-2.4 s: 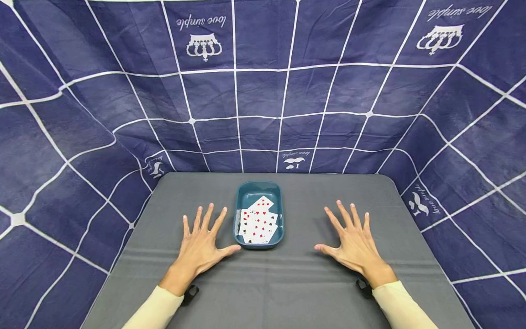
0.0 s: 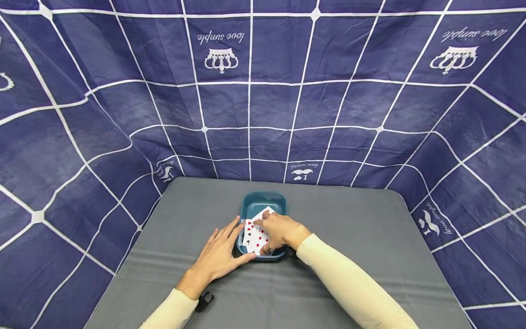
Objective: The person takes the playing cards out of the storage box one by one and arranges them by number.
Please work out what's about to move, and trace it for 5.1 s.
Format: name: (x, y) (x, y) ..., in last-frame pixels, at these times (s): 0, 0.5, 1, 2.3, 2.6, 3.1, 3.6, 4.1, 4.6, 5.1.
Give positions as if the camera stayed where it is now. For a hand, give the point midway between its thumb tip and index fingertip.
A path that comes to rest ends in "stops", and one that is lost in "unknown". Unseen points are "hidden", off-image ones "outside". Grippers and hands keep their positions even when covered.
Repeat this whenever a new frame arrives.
six of diamonds playing card: (260, 242) (257, 243) (259, 240) (272, 221) (277, 211) (292, 202) (300, 203) (302, 218) (303, 200) (302, 201)
right hand: (253, 241) (254, 242) (256, 240) (264, 224) (270, 219) (287, 211) (298, 211) (300, 225) (299, 209) (299, 209)

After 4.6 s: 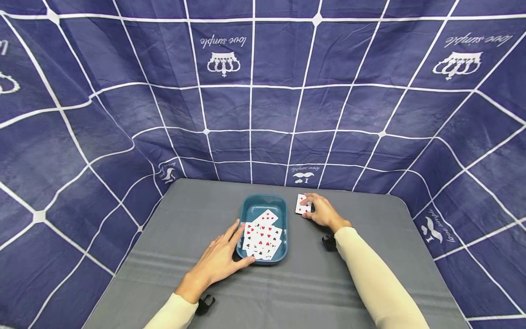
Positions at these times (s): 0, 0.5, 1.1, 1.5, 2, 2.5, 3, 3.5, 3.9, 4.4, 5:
right hand: (300, 212) (300, 212) (301, 206) (298, 201) (281, 205) (263, 222) (253, 237) (256, 244) (256, 243) (255, 243) (255, 235)

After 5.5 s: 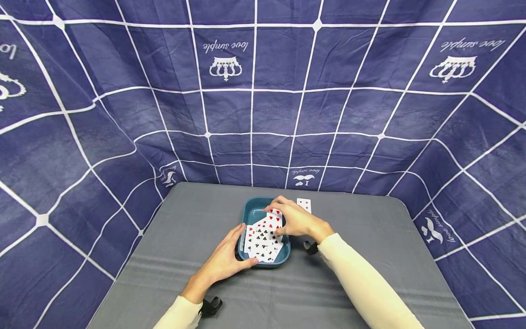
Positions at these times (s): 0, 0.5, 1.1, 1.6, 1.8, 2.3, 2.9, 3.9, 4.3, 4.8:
six of hearts playing card: (274, 221) (289, 211) (311, 205) (321, 206) (323, 208) stops
right hand: (266, 225) (284, 217) (307, 211) (318, 213) (320, 215) (320, 216) (320, 216) (322, 214) (319, 211) (308, 210)

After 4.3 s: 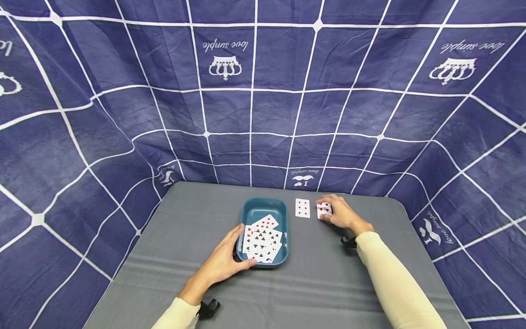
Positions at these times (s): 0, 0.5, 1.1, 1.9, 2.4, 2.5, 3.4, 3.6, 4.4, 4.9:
right hand: (318, 211) (307, 210) (289, 215) (263, 227) (251, 236) (250, 237) (251, 247) (251, 247) (251, 242) (257, 239)

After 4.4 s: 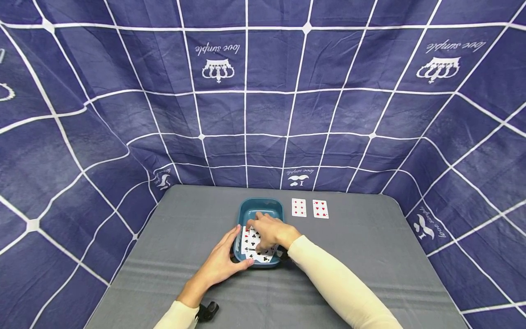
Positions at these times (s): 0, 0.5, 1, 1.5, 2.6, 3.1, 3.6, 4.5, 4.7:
six of clubs playing card: (256, 240) (260, 236) (267, 229) (277, 227) (297, 230) (301, 233) stops
right hand: (247, 243) (254, 239) (262, 237) (273, 236) (293, 240) (298, 243) (297, 244) unknown

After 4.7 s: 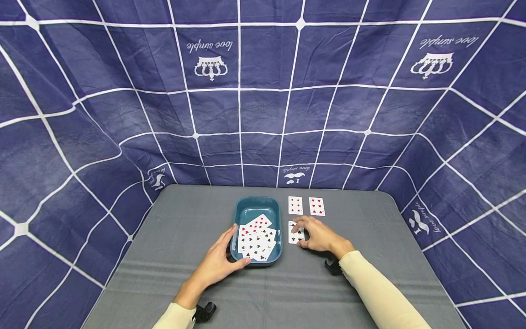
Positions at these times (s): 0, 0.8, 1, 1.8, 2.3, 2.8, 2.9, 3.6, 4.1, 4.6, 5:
six of spades playing card: (248, 245) (248, 245) (248, 245) (248, 245) (248, 245) (248, 245) (248, 245) (247, 245) (246, 244) (249, 239) (256, 235)
right hand: (294, 242) (293, 241) (292, 240) (278, 229) (258, 233) (245, 243) (244, 245) (243, 250) (243, 248) (242, 244) (246, 240)

